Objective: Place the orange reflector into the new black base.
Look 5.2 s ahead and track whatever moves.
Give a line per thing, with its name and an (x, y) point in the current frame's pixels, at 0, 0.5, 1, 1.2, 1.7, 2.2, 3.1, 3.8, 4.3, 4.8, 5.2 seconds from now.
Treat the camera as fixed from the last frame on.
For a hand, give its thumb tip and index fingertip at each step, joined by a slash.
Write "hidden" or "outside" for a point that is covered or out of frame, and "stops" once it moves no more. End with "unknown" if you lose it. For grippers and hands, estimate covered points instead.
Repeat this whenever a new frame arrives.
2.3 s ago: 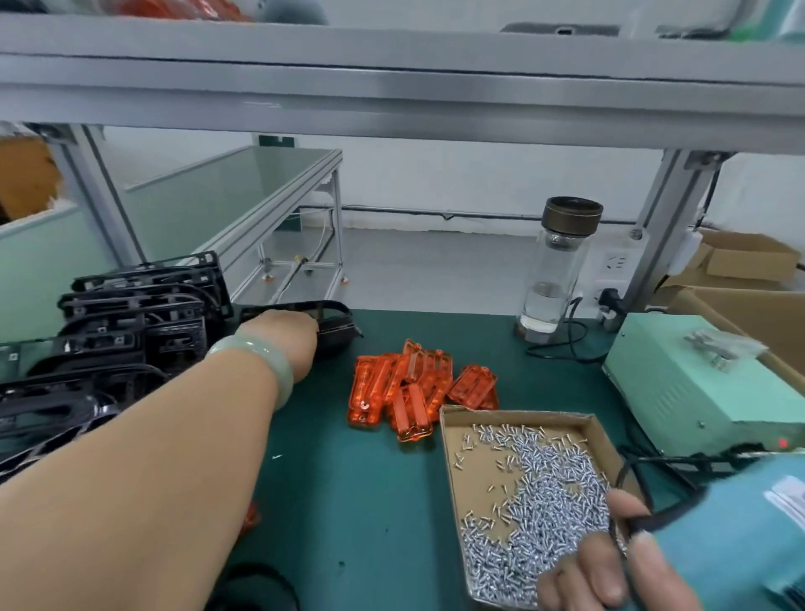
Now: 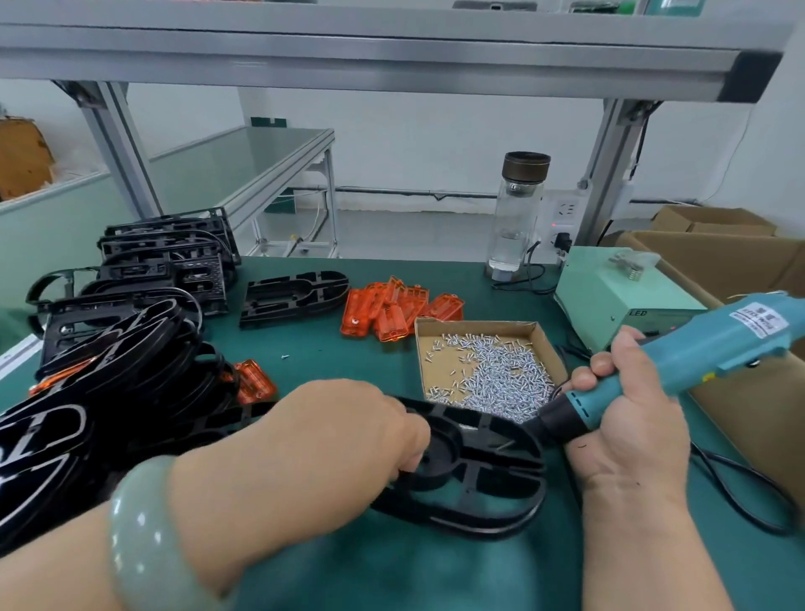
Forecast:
teal electric screwdriver: (673, 363) (669, 364) (668, 372) (663, 372) (661, 366) (655, 368) (651, 368) (638, 368) stops
orange reflector: hidden hidden hidden hidden hidden (397, 311) (396, 409) (378, 519) (384, 522) (388, 523) (377, 526)
right hand: (611, 328)/(622, 333) (606, 328)/(620, 329) (616, 330)/(627, 330) (614, 331)/(624, 330) (603, 327)/(617, 328) (605, 327)/(616, 328) (599, 329)/(609, 331) (588, 332)/(597, 331) (584, 330)/(595, 331) stops

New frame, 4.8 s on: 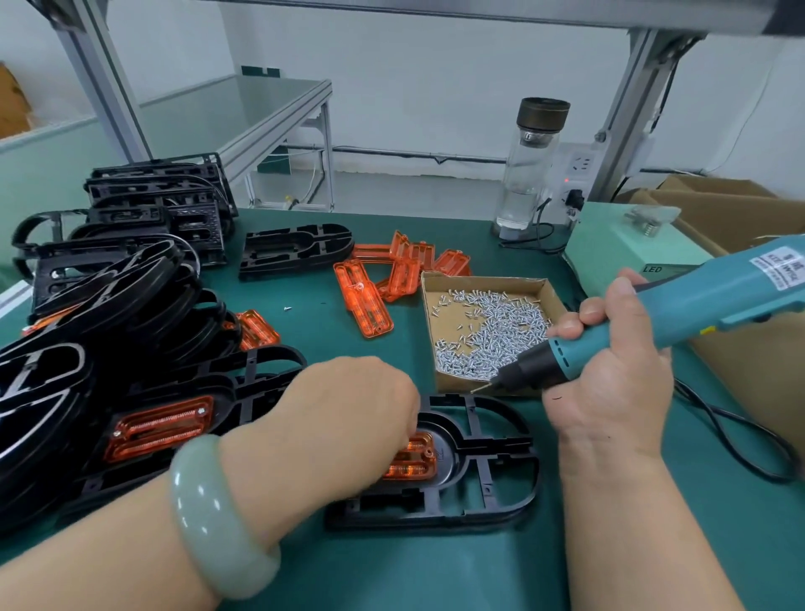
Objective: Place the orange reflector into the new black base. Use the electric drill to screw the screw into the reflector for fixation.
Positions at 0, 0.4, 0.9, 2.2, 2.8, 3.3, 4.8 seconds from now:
teal electric screwdriver: (657, 315) (658, 312) (649, 312) (628, 334) (622, 336) (627, 328) (638, 312)
small silver screw: hidden hidden hidden hidden (434, 382) (438, 389) (455, 421)
left hand: (407, 407)/(404, 415) (457, 343)/(456, 335) (466, 280)/(472, 292) (415, 362)/(433, 358) (431, 381)/(448, 396) (430, 379)/(438, 409) (411, 424)/(420, 426)
right hand: (604, 278)/(617, 276) (601, 277)/(611, 276) (597, 276)/(605, 274) (630, 286)/(618, 284) (621, 287)/(608, 280) (603, 287)/(603, 274) (594, 285)/(593, 270)

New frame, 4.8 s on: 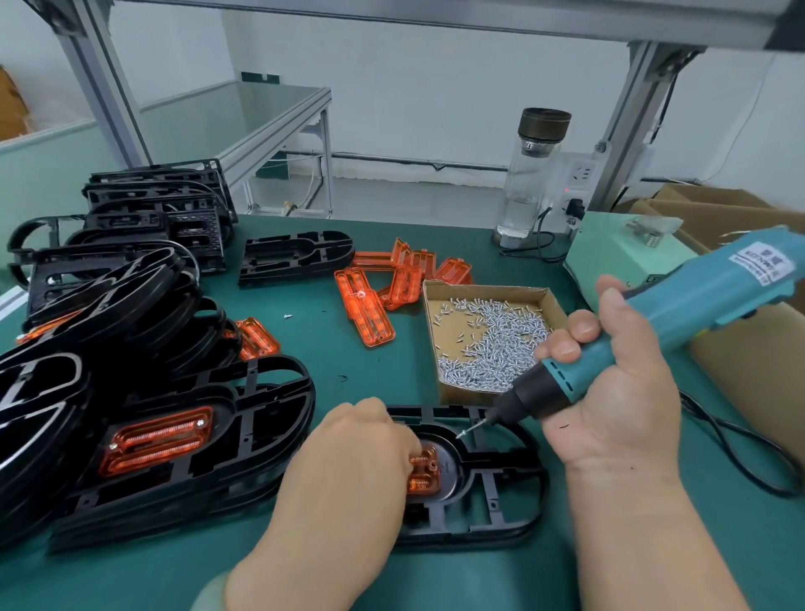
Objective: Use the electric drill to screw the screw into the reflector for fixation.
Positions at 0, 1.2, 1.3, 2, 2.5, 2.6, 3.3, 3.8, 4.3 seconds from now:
teal electric screwdriver: (648, 325) (592, 293) (581, 292) (568, 281) (554, 280) (557, 282) (606, 305) (636, 307) (633, 312)
small silver screw: (462, 435) (430, 466) (429, 466) (430, 466) hidden hidden hidden hidden hidden
left hand: (415, 436)/(424, 439) (414, 431)/(425, 424) (413, 431)/(424, 422) (407, 435)/(421, 426) (413, 433)/(425, 425) (411, 434)/(423, 426) (426, 430)/(439, 418) (425, 432)/(436, 434) (465, 348)/(475, 337)
right hand: (603, 297)/(601, 282) (484, 317)/(496, 293) (478, 323)/(478, 293) (451, 338)/(475, 317) (445, 338)/(459, 314) (449, 340)/(455, 308) (488, 350)/(490, 308) (561, 306)/(560, 282) (559, 299)/(564, 290)

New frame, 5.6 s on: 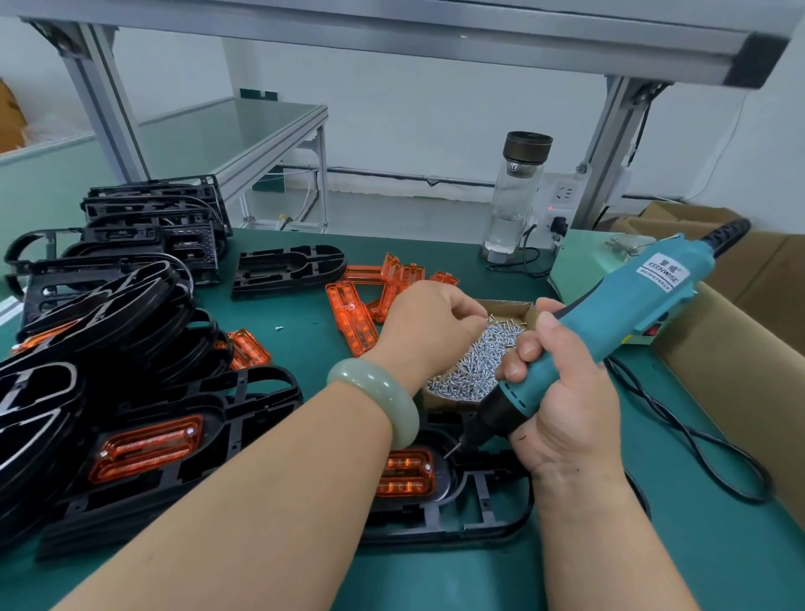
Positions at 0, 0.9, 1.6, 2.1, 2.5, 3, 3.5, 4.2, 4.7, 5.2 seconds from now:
teal electric screwdriver: (597, 328) (585, 367) (579, 368) (582, 364) (589, 366) (605, 361) (581, 340) (565, 331) (555, 330) (534, 308)
orange reflector: (404, 472) (404, 472) (404, 472) (404, 472) (404, 472) (405, 471) (418, 474) (426, 479) stops
small silver screw: hidden hidden (415, 411) (421, 411) (424, 410) (423, 415) (404, 454) (399, 462) (397, 470) (392, 476)
left hand: (478, 313)/(489, 320) (409, 414)/(412, 390) (410, 402)/(424, 404) (411, 399)/(423, 431) (415, 411)/(418, 398) (438, 491)/(411, 393) (424, 504)/(401, 393) (430, 511)/(407, 448) (433, 519)/(405, 461) (431, 520)/(403, 463)
right hand: (533, 312)/(536, 305) (570, 316)/(569, 321) (565, 319)/(563, 327) (562, 320)/(563, 321) (572, 319)/(572, 325) (571, 312)/(577, 323) (510, 315)/(525, 307) (489, 327)/(497, 308) (483, 327)/(487, 309) (439, 331)/(450, 308)

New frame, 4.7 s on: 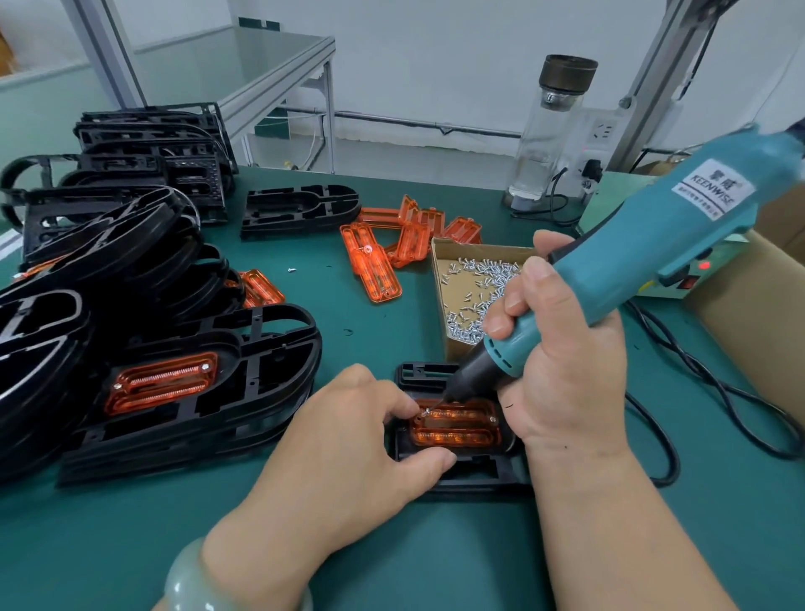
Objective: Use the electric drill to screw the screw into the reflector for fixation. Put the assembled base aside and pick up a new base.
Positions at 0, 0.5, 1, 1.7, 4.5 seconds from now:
teal electric screwdriver: (610, 265) (594, 236) (506, 199) (521, 215) hidden
small silver screw: (424, 411) (422, 415) (414, 422) (417, 426) hidden
left hand: (460, 460)/(428, 404) (458, 461)/(426, 406) (458, 459)/(423, 418) (459, 459)/(420, 427) unknown
right hand: (525, 262)/(531, 242) (478, 262)/(493, 236) (401, 285)/(395, 243) (407, 304)/(406, 267) unknown

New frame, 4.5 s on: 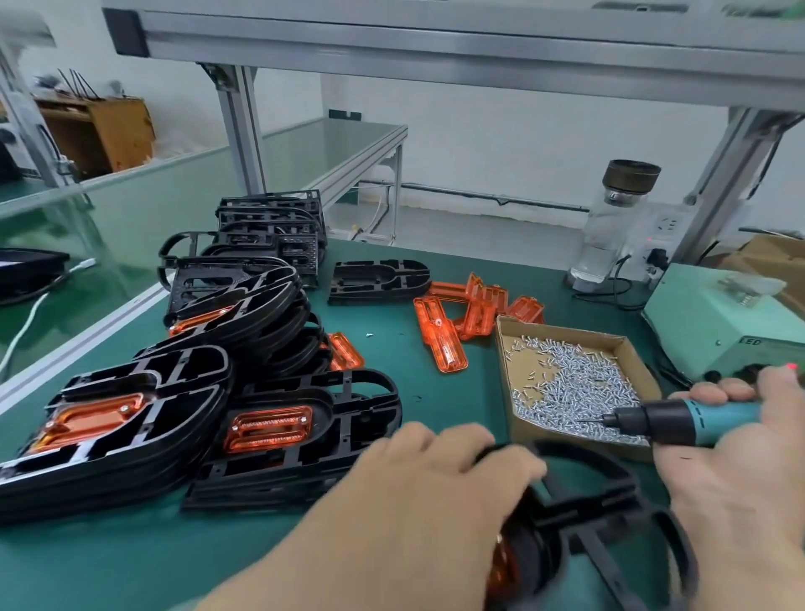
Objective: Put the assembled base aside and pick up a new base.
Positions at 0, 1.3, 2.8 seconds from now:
black plastic base: (224, 280) (224, 280) (255, 267)

